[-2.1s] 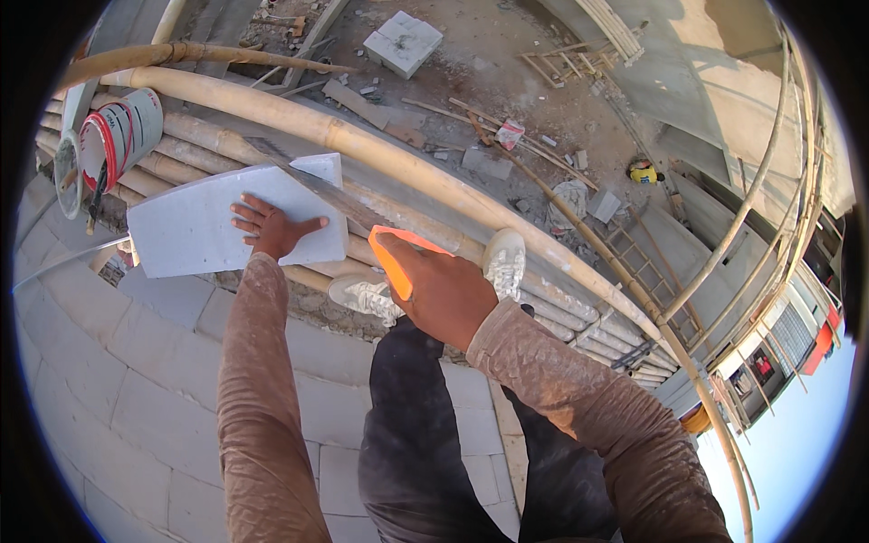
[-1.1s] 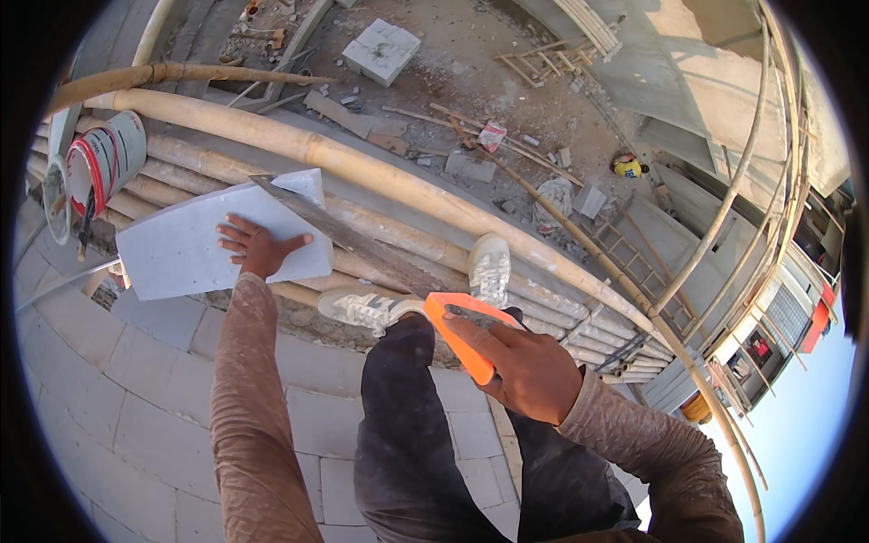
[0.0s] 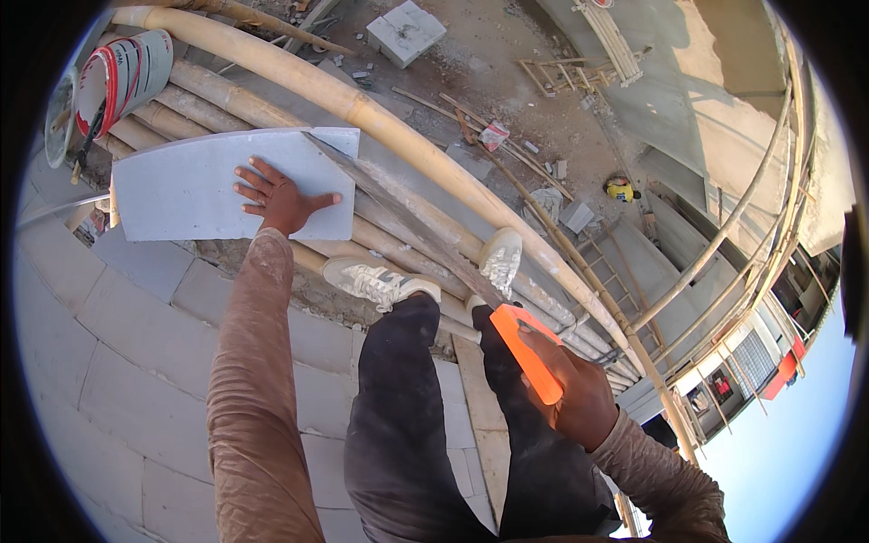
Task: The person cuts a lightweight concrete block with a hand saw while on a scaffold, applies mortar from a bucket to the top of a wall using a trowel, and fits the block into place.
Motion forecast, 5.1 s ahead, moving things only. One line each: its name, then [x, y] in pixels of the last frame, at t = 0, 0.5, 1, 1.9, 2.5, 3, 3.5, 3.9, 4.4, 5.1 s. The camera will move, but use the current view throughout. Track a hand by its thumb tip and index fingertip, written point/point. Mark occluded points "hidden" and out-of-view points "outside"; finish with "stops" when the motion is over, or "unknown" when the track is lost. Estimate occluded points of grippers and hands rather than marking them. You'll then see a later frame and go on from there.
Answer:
light grey concrete block: [231, 185] [232, 185] [233, 187] [239, 187] [236, 187] [239, 181] [239, 187] [223, 198] [223, 198] [212, 195]
hand saw with orange handle: [451, 258] [454, 263] [447, 261] [405, 214] [406, 193] [448, 223] [579, 358] [545, 330] [254, 78] [238, 94]
left hand: [335, 201]/[249, 167] [336, 201]/[249, 169] [336, 199]/[249, 166] [338, 197]/[253, 165] [336, 196]/[251, 163] [334, 197]/[249, 163] [347, 199]/[278, 171] [446, 285]/[421, 273] [536, 371]/[511, 337] [501, 359]/[480, 318]
right hand: [516, 376]/[514, 315] [519, 378]/[520, 319] [518, 374]/[515, 315] [449, 305]/[443, 243] [434, 252]/[432, 207] [475, 314]/[484, 262] [593, 412]/[603, 374] [608, 383]/[604, 382] [380, 95]/[374, 75] [274, 135]/[298, 94]

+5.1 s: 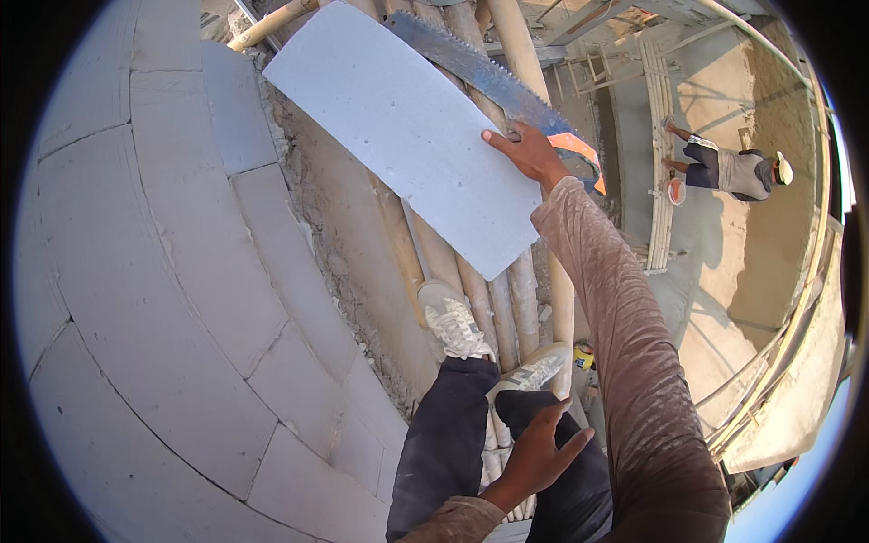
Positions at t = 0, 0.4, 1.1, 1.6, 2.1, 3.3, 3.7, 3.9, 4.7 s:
light grey concrete block: [410, 133] [388, 134] [373, 161] [497, 482] [474, 540] outside [492, 494] [499, 473] [504, 451]
left hand: [588, 432]/[564, 399] [578, 420]/[551, 384] [570, 379]/[538, 348] [570, 421]/[511, 380] [496, 455]/[457, 425] [522, 494]/[491, 497] [537, 422]/[536, 436] [533, 406]/[535, 422] [551, 398]/[543, 412]
right hand: [484, 144]/[510, 130] [446, 134]/[465, 126] [419, 170]/[459, 142] [603, 369]/[630, 297] [576, 436]/[524, 424] [376, 450]/[323, 441] [326, 254]/[284, 269] [368, 312]/[332, 318] [445, 314]/[413, 308]

